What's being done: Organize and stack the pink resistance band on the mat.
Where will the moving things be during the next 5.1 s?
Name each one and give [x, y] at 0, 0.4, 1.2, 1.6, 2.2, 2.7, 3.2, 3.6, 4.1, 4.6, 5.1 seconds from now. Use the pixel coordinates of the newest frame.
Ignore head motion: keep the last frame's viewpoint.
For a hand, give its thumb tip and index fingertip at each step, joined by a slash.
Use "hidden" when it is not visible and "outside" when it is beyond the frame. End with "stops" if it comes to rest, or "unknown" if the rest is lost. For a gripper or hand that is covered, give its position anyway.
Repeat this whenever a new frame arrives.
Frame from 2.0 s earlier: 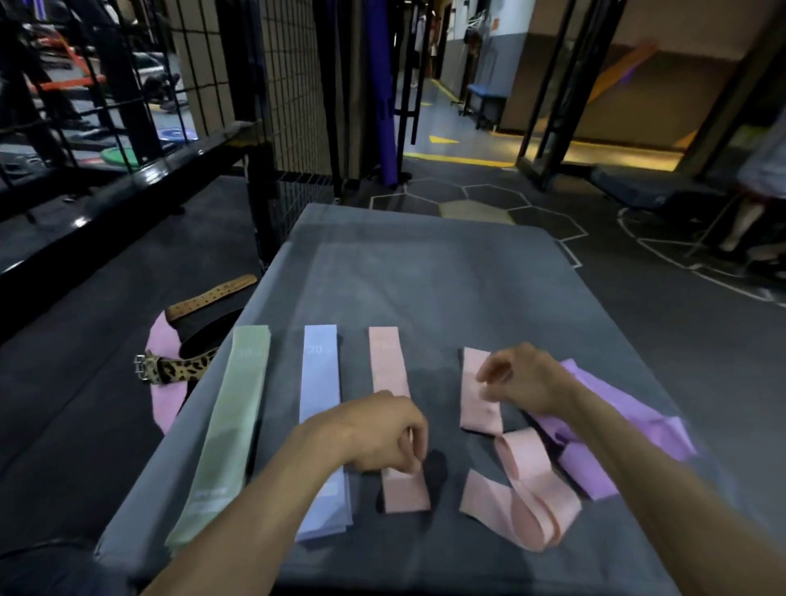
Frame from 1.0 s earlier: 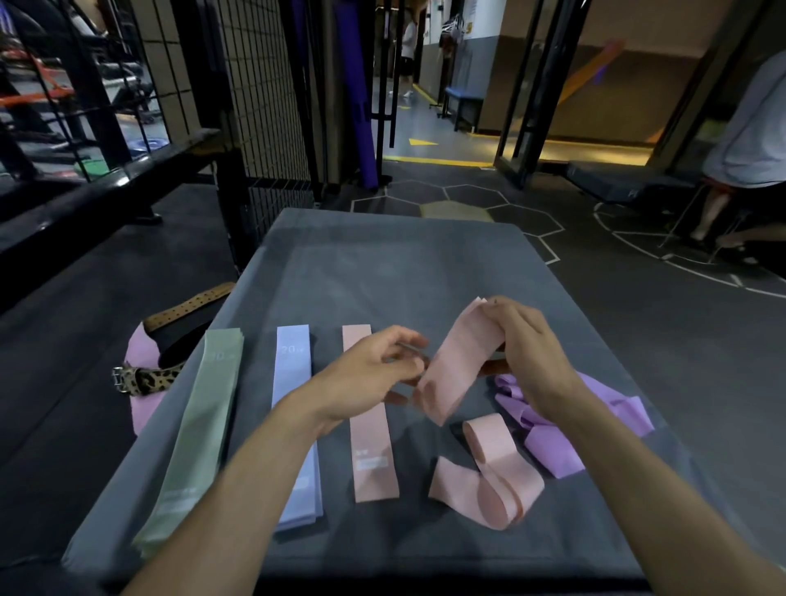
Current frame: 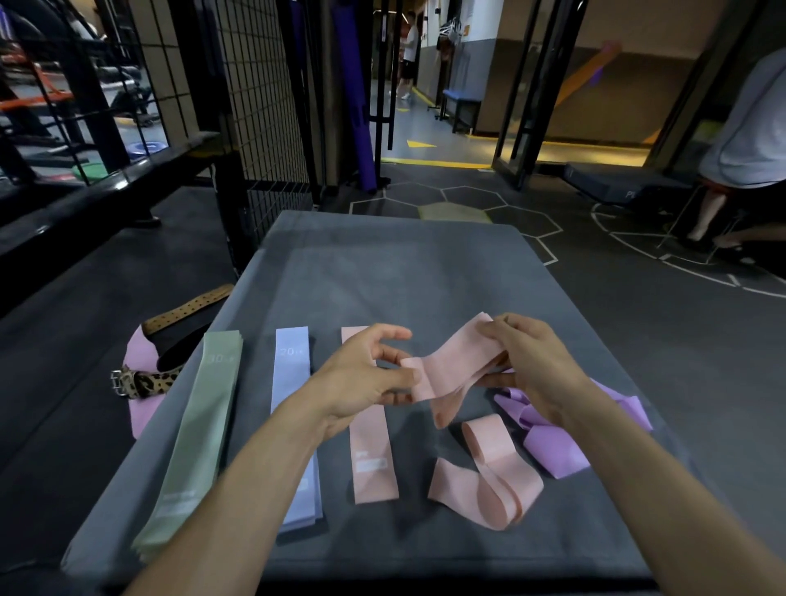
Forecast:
pink resistance band: [457, 365] [445, 396] [413, 354] [376, 349] [400, 357] [391, 355] [346, 364] [337, 369] [339, 373] [341, 371] [363, 374]
left hand: [419, 378]/[416, 338] [425, 351]/[428, 303] [327, 291]/[334, 290] [268, 289]/[276, 283] [312, 377]/[321, 359] [342, 372]/[348, 368] [381, 475]/[398, 467] [385, 473]/[396, 463] [383, 468]/[392, 461] [374, 463]/[382, 453] [367, 454]/[382, 452]
right hand: [481, 326]/[473, 340] [472, 368]/[456, 347] [438, 376]/[428, 378] [451, 410]/[444, 400] [499, 346]/[495, 346] [474, 314]/[472, 313] [366, 308]/[370, 305] [353, 326]/[355, 326] [354, 334]/[353, 330] [353, 332]/[353, 329] [362, 344]/[368, 346]

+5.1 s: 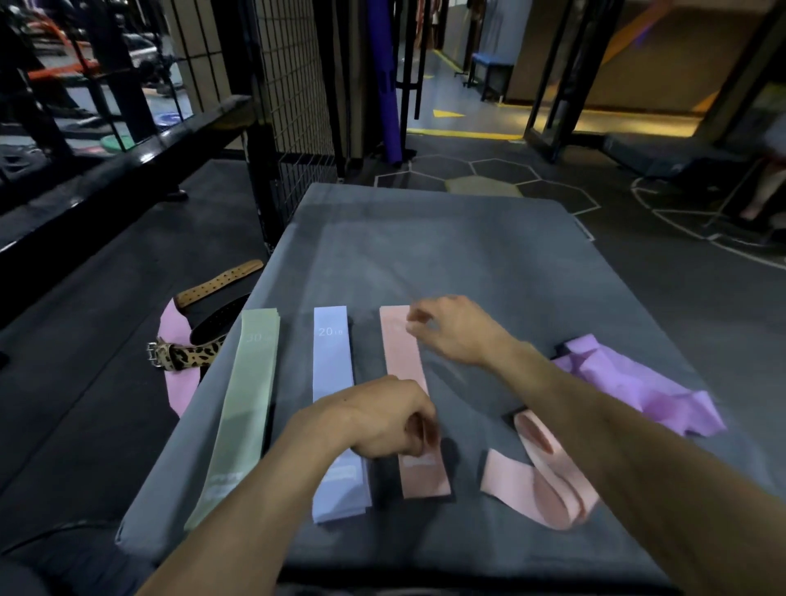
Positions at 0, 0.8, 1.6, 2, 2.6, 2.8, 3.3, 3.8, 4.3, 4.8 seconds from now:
pink resistance band: [543, 479] [552, 474] [542, 402] [539, 398] [521, 387] [505, 382] [503, 397] [491, 358] [469, 365] [406, 386]
left hand: [418, 443]/[433, 441] [479, 447]/[482, 446] [529, 332]/[526, 360] [531, 352]/[528, 370] [537, 348]/[539, 368] [545, 369]/[532, 376] [505, 426]/[504, 427] [379, 416]/[387, 407] [334, 334]/[343, 331] [364, 273]/[385, 274]
right hand: [409, 326]/[413, 328] [550, 398]/[548, 396] [559, 327]/[534, 320] [559, 301]/[550, 305] [594, 277]/[574, 262] [574, 284]/[559, 271] [569, 287]/[564, 294] [598, 308]/[591, 312] [591, 371]/[584, 372] [456, 476]/[459, 475]

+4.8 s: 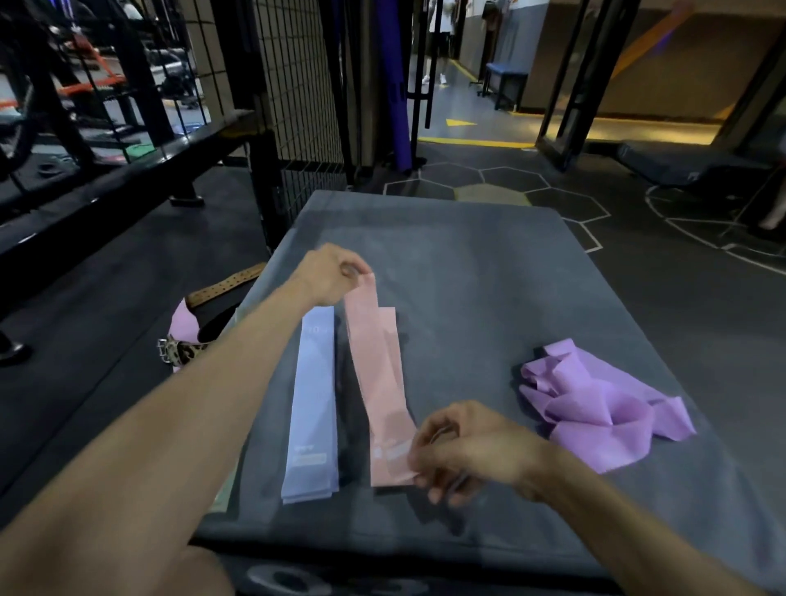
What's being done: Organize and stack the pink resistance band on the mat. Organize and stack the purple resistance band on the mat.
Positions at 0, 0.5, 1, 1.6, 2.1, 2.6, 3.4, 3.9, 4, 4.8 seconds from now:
pink resistance band: [375, 381] [390, 361] [389, 371] [395, 404] [382, 412] [365, 388] [413, 421] stops
purple resistance band: [610, 418] [610, 418] [610, 418] [610, 418] [610, 418] [610, 418] [606, 438] [633, 411] [622, 389] [569, 420]
purple resistance band: hidden hidden hidden hidden hidden hidden hidden hidden [631, 404] [585, 402]
left hand: [345, 276]/[366, 276] [379, 302]/[384, 302] [379, 306]/[382, 300] [372, 415]/[372, 397] [371, 417]/[387, 407] [380, 368]/[384, 346] [429, 378]/[429, 367] [458, 370]/[463, 370] [466, 365]/[472, 365] [511, 346]/[508, 330]
right hand: [411, 464]/[413, 463] [394, 459]/[391, 453] [398, 438]/[416, 442] [413, 417]/[409, 427] [410, 416]/[410, 429] [409, 357]/[408, 338] [564, 387]/[574, 377] [612, 344]/[647, 369] [619, 317]/[636, 348] [550, 317]/[538, 319]

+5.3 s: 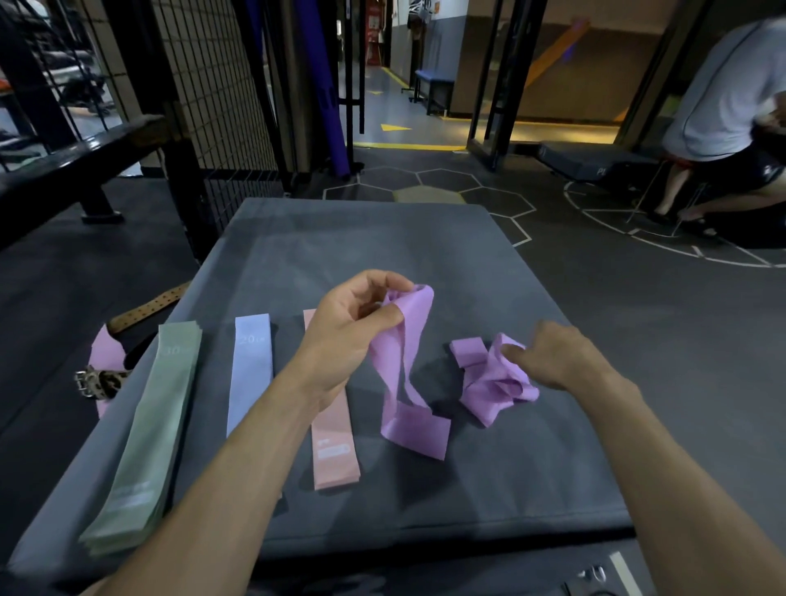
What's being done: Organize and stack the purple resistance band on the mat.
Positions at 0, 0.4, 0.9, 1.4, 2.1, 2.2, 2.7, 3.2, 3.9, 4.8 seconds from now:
purple resistance band: [402, 375] [400, 376] [419, 378] [405, 370] [406, 372] [402, 374] [402, 341] [369, 343] [355, 344] [400, 350]
purple resistance band: [497, 381] [483, 396] stops
left hand: [400, 314]/[411, 291] [400, 322]/[418, 278] [410, 337]/[416, 290] [403, 299]/[393, 280] [402, 304]/[406, 292] [403, 299]/[403, 294] [399, 244]/[397, 249] [311, 214]/[315, 227] [365, 226]/[365, 225] [366, 247]/[353, 272]
right hand: [507, 343]/[536, 350] [428, 329]/[418, 332] [441, 307]/[449, 316] [435, 368]/[424, 355] [424, 306]/[408, 297] [416, 306]/[404, 300] [419, 321]/[385, 333] [391, 364]/[381, 382] [410, 355]/[386, 347] [387, 368]/[353, 362]

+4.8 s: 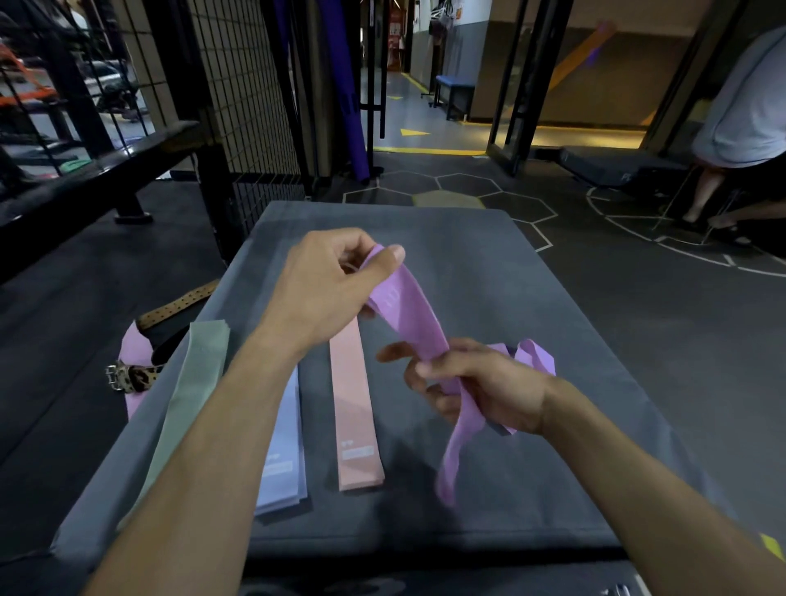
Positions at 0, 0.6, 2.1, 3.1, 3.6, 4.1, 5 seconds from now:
purple resistance band: [436, 354] [421, 371] [435, 365] [446, 397] stops
purple resistance band: [531, 365] [531, 365] [531, 365] [526, 386] [561, 351] [542, 362] [492, 380]
left hand: [398, 251]/[384, 275] [347, 276]/[342, 290] [397, 315]/[396, 314] [448, 378]/[452, 376] [486, 316]/[491, 292] [505, 345]/[515, 308] [481, 301]/[485, 287]
right hand: [418, 371]/[381, 365] [466, 404]/[458, 422] [424, 449]/[430, 437] [563, 365]/[552, 367] [573, 300]/[564, 296] [571, 288]/[571, 286] [501, 303]/[488, 305]

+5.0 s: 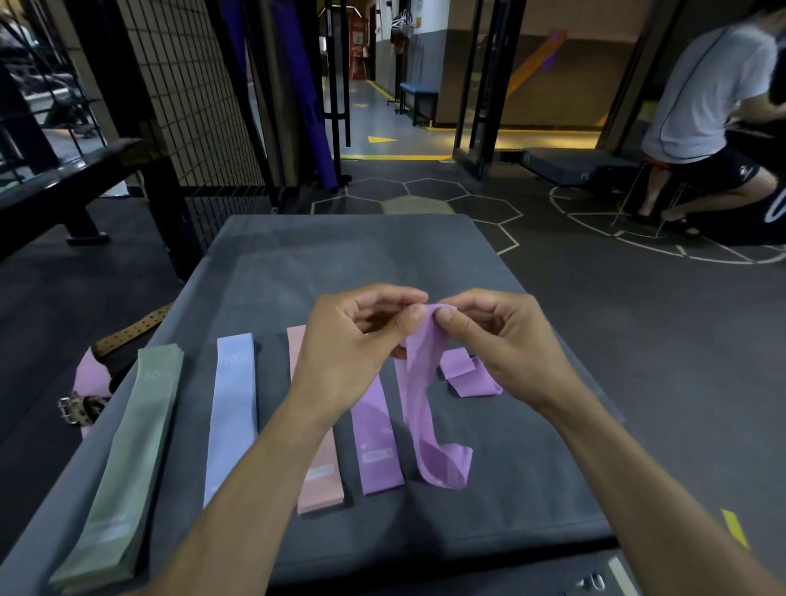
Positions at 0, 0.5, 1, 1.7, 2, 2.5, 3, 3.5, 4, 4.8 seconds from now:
purple resistance band: [424, 393] [420, 368] [354, 334] [355, 332] [348, 333] [358, 311] [366, 347] [405, 362] [407, 363] [385, 358]
left hand: [421, 312]/[424, 298] [428, 281]/[427, 283] [287, 224]/[293, 224] [234, 269]/[242, 274] [230, 269]/[237, 273] [233, 258]/[243, 263] [374, 268]/[374, 269] [395, 275]/[397, 276] [399, 281]/[400, 287] [319, 260]/[324, 281]
right hand: [443, 312]/[431, 315] [442, 294]/[416, 298] [391, 414]/[392, 411] [443, 349]/[447, 360] [432, 374]/[446, 375] [455, 349]/[453, 363] [427, 372]/[430, 359] [420, 307]/[414, 313] [421, 302]/[404, 308] [404, 392]/[399, 383]

